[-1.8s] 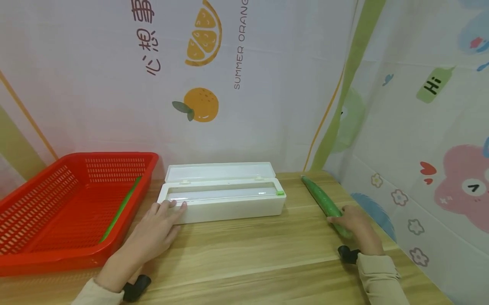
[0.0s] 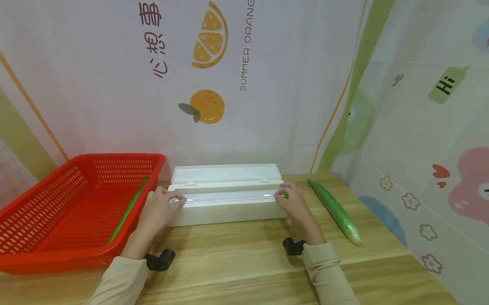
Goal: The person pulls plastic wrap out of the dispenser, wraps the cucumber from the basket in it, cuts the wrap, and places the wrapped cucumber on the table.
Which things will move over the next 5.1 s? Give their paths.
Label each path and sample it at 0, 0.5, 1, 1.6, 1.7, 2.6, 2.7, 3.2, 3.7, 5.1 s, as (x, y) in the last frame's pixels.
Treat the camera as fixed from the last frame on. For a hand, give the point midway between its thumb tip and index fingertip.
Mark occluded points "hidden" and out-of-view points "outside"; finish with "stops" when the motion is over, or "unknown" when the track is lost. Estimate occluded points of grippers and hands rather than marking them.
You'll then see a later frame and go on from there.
clear plastic wrap sheet: (228, 197) (228, 197) (227, 195) (227, 192) (227, 191) (227, 188) (227, 188) (226, 186) (226, 183) (225, 179)
left hand: (180, 202) (177, 201) (174, 196) (172, 192) (172, 191) (169, 180) (168, 180) (163, 174) (160, 170) (151, 161)
right hand: (272, 197) (271, 194) (272, 190) (274, 185) (274, 184) (279, 177) (278, 176) (280, 171) (282, 166) (286, 160)

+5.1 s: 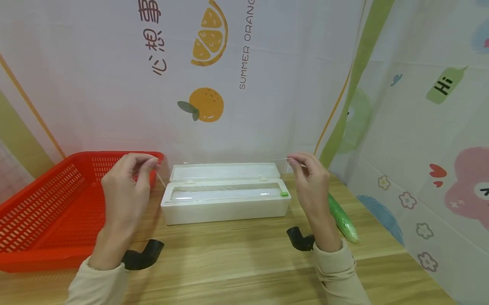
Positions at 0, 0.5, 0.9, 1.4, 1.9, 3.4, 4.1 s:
clear plastic wrap sheet: (225, 178) (222, 180) (226, 194) (226, 218) (227, 237) (226, 247) (221, 237)
left hand: (150, 159) (148, 162) (148, 178) (150, 232) (160, 273) (166, 284) (168, 231)
right hand: (286, 159) (276, 168) (289, 186) (291, 236) (288, 259) (277, 269) (209, 255)

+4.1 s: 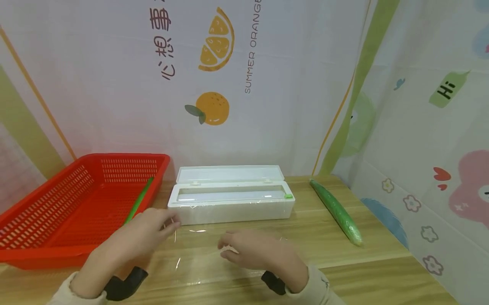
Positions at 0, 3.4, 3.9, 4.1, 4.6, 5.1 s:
green cucumber: (137, 205) hidden hidden hidden (127, 154) (193, 173)
right hand: (215, 254) (126, 257) (122, 259) (122, 258) (153, 222) (218, 175)

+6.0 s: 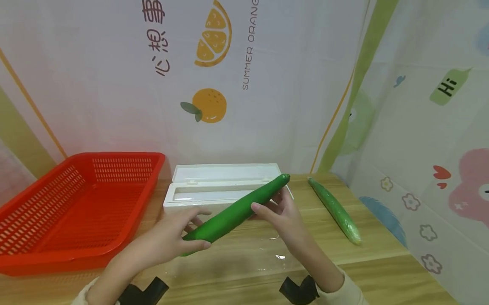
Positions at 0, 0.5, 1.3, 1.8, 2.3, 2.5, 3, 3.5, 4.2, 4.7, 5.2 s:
green cucumber: (233, 216) (231, 226) (231, 246) stops
clear plastic wrap sheet: (232, 248) (232, 248) (232, 248) (232, 248) (232, 248) (232, 248) (231, 235) (232, 235) (232, 234) stops
left hand: (209, 231) (198, 238) (200, 252) (201, 252) (203, 252) (203, 251) (203, 251) (203, 251) (203, 252) (209, 257) (215, 253)
right hand: (254, 195) (273, 210) (260, 240) (260, 242) (259, 243) (256, 243) (249, 266) (250, 268) (248, 253) (246, 248) (246, 247)

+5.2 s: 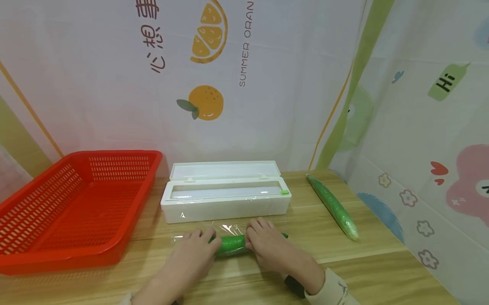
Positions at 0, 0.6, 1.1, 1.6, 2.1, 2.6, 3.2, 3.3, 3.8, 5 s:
left hand: (212, 250) (209, 250) (207, 247) (198, 246) (197, 241) (197, 239) (197, 238) (197, 238) (198, 236) (195, 231)
right hand: (244, 244) (246, 246) (246, 239) (248, 234) (257, 231) (258, 227) (258, 229) (258, 229) (258, 228) (261, 239)

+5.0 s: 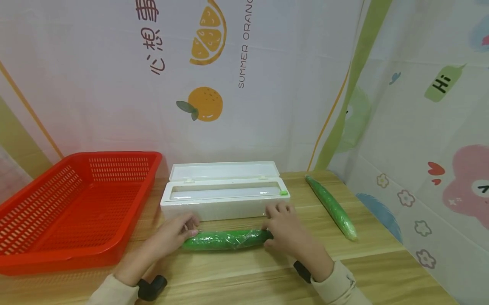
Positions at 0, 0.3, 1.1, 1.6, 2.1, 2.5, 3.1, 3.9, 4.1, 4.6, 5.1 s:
green cucumber: (227, 240) (227, 239) (227, 235) (227, 231) (227, 226) stops
clear plastic wrap sheet: (227, 232) (227, 231) (227, 228) (227, 226) (227, 222) stops
left hand: (194, 231) (193, 232) (197, 238) (195, 232) (194, 230) (193, 226) stops
right hand: (260, 240) (261, 237) (260, 231) (259, 232) (258, 227) (258, 225) (259, 222) stops

